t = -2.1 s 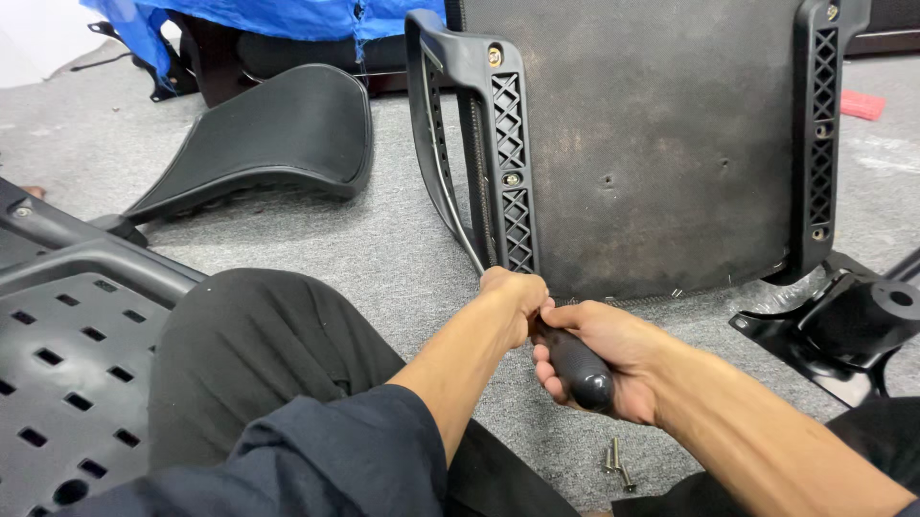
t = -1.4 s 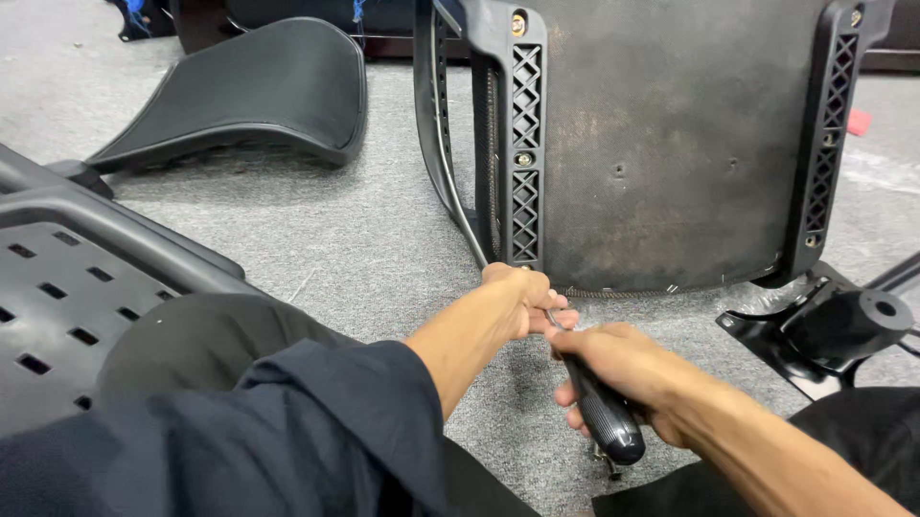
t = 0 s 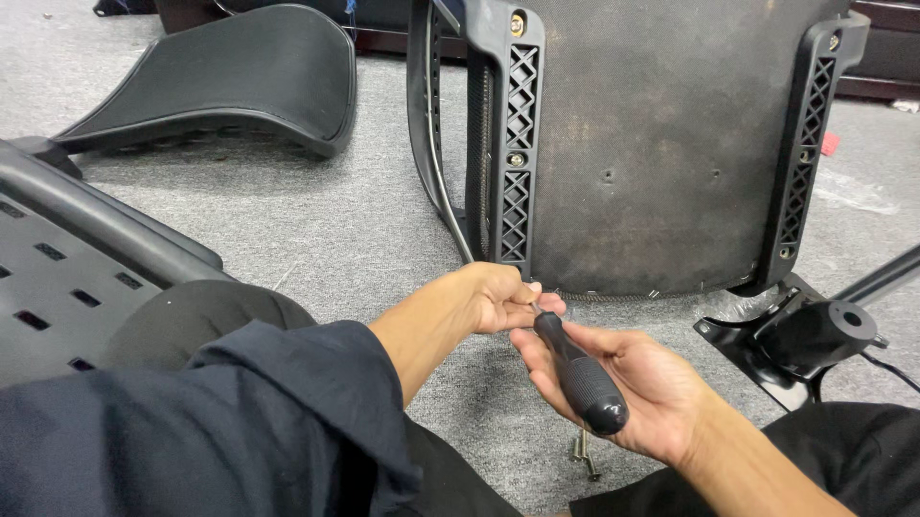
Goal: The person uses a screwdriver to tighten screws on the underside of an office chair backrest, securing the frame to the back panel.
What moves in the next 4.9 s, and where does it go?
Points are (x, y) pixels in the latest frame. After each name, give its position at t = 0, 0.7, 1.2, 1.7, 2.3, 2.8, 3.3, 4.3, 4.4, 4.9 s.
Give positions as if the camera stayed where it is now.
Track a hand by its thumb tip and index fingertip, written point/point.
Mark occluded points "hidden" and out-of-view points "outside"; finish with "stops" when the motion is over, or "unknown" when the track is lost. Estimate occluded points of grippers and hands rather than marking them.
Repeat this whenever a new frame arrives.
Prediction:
black-handled screwdriver: (572, 365) (577, 376) (576, 360) (578, 371) (558, 379) (559, 371) (567, 365) (570, 359) (568, 360) (558, 384)
right hand: (573, 322)/(526, 330) (547, 346)/(563, 352) (583, 321)/(540, 328) (554, 325)/(555, 345) (573, 326)/(527, 351) (552, 329)/(530, 356) (543, 330)/(548, 345) (561, 320)/(546, 342) (551, 322)/(549, 346) (536, 365)/(575, 359)

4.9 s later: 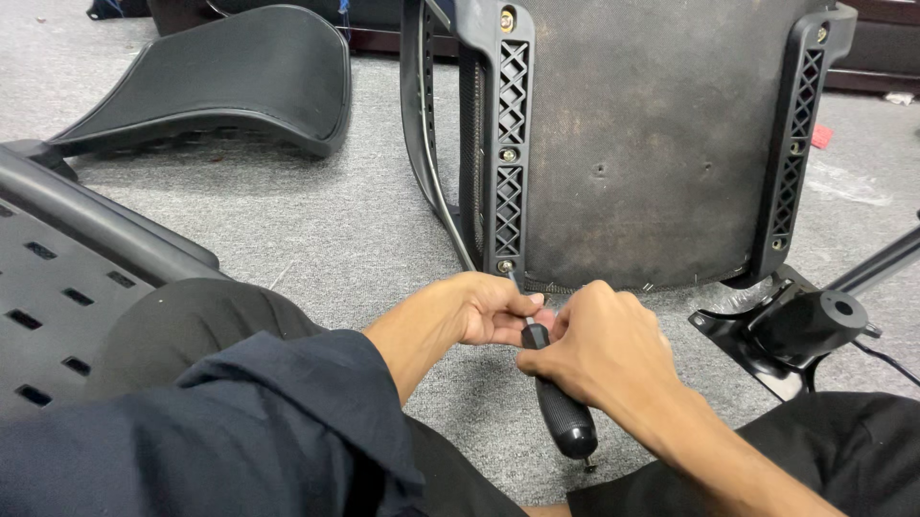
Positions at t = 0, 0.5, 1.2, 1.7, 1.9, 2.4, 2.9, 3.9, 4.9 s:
black-handled screwdriver: (552, 382) (559, 364) (558, 369) (584, 369) (551, 324) (570, 354) (574, 373) (563, 360) (575, 347)
left hand: (537, 299)/(539, 309) (531, 289)/(543, 289) (534, 290)/(543, 294) (537, 286)/(544, 297) (540, 279)/(540, 290) (529, 283)/(535, 294) (535, 288)/(546, 293) (531, 290)/(547, 292) (536, 277)/(554, 283)
right hand: (529, 363)/(569, 357) (543, 322)/(538, 343) (538, 309)/(535, 358) (544, 325)/(559, 362) (557, 333)/(582, 325) (571, 309)/(522, 328) (536, 334)/(555, 354) (540, 301)/(514, 330) (560, 284)/(527, 310)

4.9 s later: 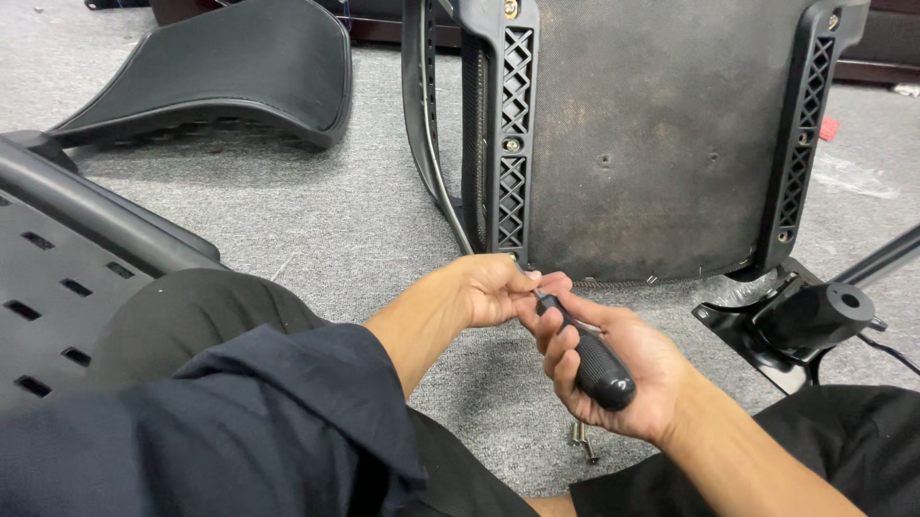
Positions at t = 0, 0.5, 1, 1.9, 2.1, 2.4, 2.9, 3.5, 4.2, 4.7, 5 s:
black-handled screwdriver: (578, 345) (592, 377) (573, 357) (551, 320) (570, 376) (569, 366) (577, 393) (626, 367) (616, 367) (613, 364) (600, 360)
left hand: (538, 275)/(556, 281) (540, 269)/(536, 285) (533, 281)/(541, 286) (545, 285)/(536, 293) (529, 289)/(533, 290) (527, 284)/(544, 284) (506, 249)/(509, 266) (508, 272)/(533, 286) (509, 255)/(523, 268) (510, 254)/(514, 272) (504, 274)/(531, 304)
right hand: (563, 282)/(530, 307) (545, 328)/(577, 360) (542, 286)/(522, 337) (532, 328)/(573, 334) (540, 314)/(543, 355) (542, 308)/(534, 336) (533, 362)/(574, 331) (563, 328)/(588, 345) (555, 329)/(582, 343) (551, 330)/(576, 343) (553, 320)/(570, 342)

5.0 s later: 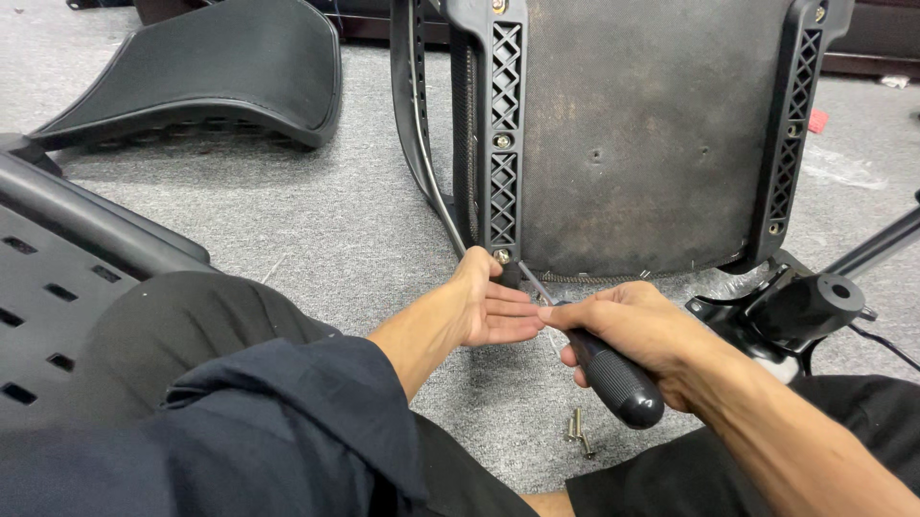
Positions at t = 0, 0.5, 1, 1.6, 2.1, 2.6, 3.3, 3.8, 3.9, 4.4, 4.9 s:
black-handled screwdriver: (594, 353) (579, 353) (575, 355) (571, 371) (595, 365) (646, 367) (615, 279) (601, 287) (598, 288) (630, 274) (634, 243)
black chair seat with armrests: (640, 124) (640, 124) (640, 124) (640, 124) (640, 124) (640, 124) (646, 120) (641, 116) (641, 120) (650, 123) (650, 107)
metal screw: (502, 257) hidden hidden (500, 256) (501, 256) (524, 304) (509, 320) stops
left hand: (497, 268)/(525, 299) (520, 264)/(528, 271) (518, 265)/(523, 268) (509, 261)/(515, 269) (495, 254)/(515, 260) (533, 297)/(548, 321) (521, 222)/(445, 182) (513, 232)/(467, 205) (515, 239)/(480, 210) (536, 263)/(481, 230) (545, 269)/(533, 286)
right hand: (546, 314)/(563, 336) (529, 301)/(542, 335) (526, 305)/(536, 335) (519, 331)/(545, 352) (536, 325)/(558, 347) (583, 330)/(605, 362) (585, 242)/(580, 259) (570, 250)/(562, 271) (565, 251)/(557, 271) (597, 226)/(587, 259) (608, 202)/(573, 234)

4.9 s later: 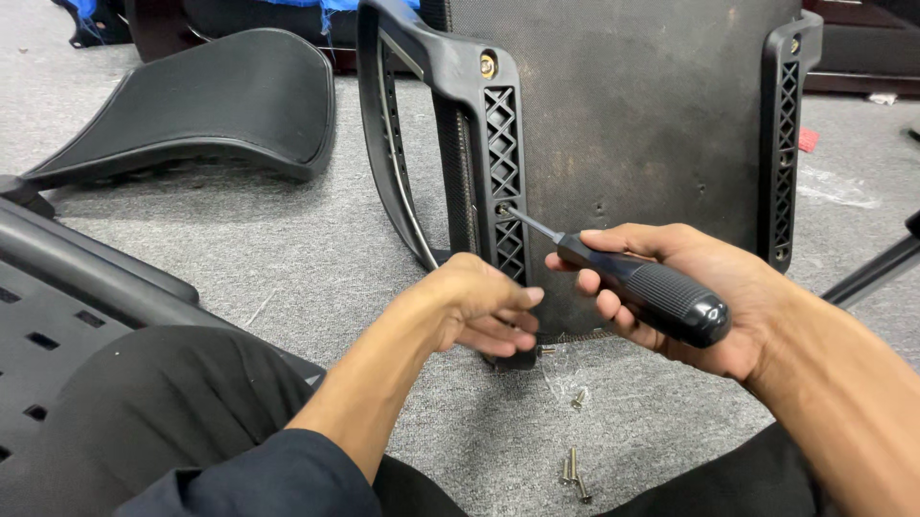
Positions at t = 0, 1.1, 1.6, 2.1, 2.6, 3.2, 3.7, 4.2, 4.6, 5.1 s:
black-handled screwdriver: (621, 274) (645, 231) (643, 237) (623, 237) (631, 221) (609, 248) (641, 266) (643, 296) (656, 289) (652, 284)
left hand: (536, 297)/(525, 313) (555, 181)/(556, 219) (553, 193)/(551, 212) (549, 196)/(549, 210) (543, 187)/(548, 205) (534, 186)/(547, 194) (534, 190)/(536, 216) (513, 201)/(438, 188) (510, 214)/(487, 214) (508, 225)/(461, 215)
right hand: (593, 234)/(561, 265) (600, 196)/(593, 228) (577, 209)/(596, 243) (627, 224)/(557, 236) (613, 197)/(562, 231) (579, 206)/(591, 244) (611, 229)/(598, 272) (606, 260)/(599, 300) (623, 253)/(617, 288) (625, 251)/(614, 286)

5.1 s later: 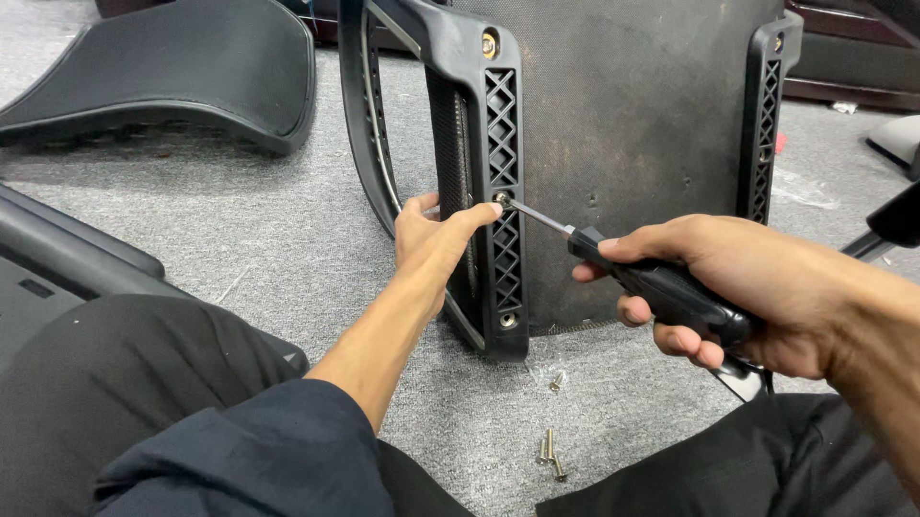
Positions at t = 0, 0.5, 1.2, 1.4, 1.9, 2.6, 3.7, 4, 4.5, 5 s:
black-handled screwdriver: (635, 276) (626, 242) (625, 249) (630, 256) (621, 259) (595, 250) (611, 270) (615, 266) (615, 281) (612, 266)
left hand: (493, 212)/(444, 200) (544, 184)/(550, 223) (541, 189)/(547, 208) (540, 187)/(551, 206) (542, 191)/(551, 203) (537, 199)/(551, 200) (540, 197)/(551, 210) (537, 193)/(552, 210) (548, 198)/(547, 223) (538, 192)/(551, 213)
right hand: (611, 241)/(597, 276) (635, 210)/(570, 247) (603, 220)/(563, 262) (590, 233)/(584, 261) (629, 187)/(598, 268) (598, 266)/(624, 271) (577, 243)/(602, 283) (617, 227)/(578, 267) (585, 265)/(603, 277) (599, 229)/(576, 262)

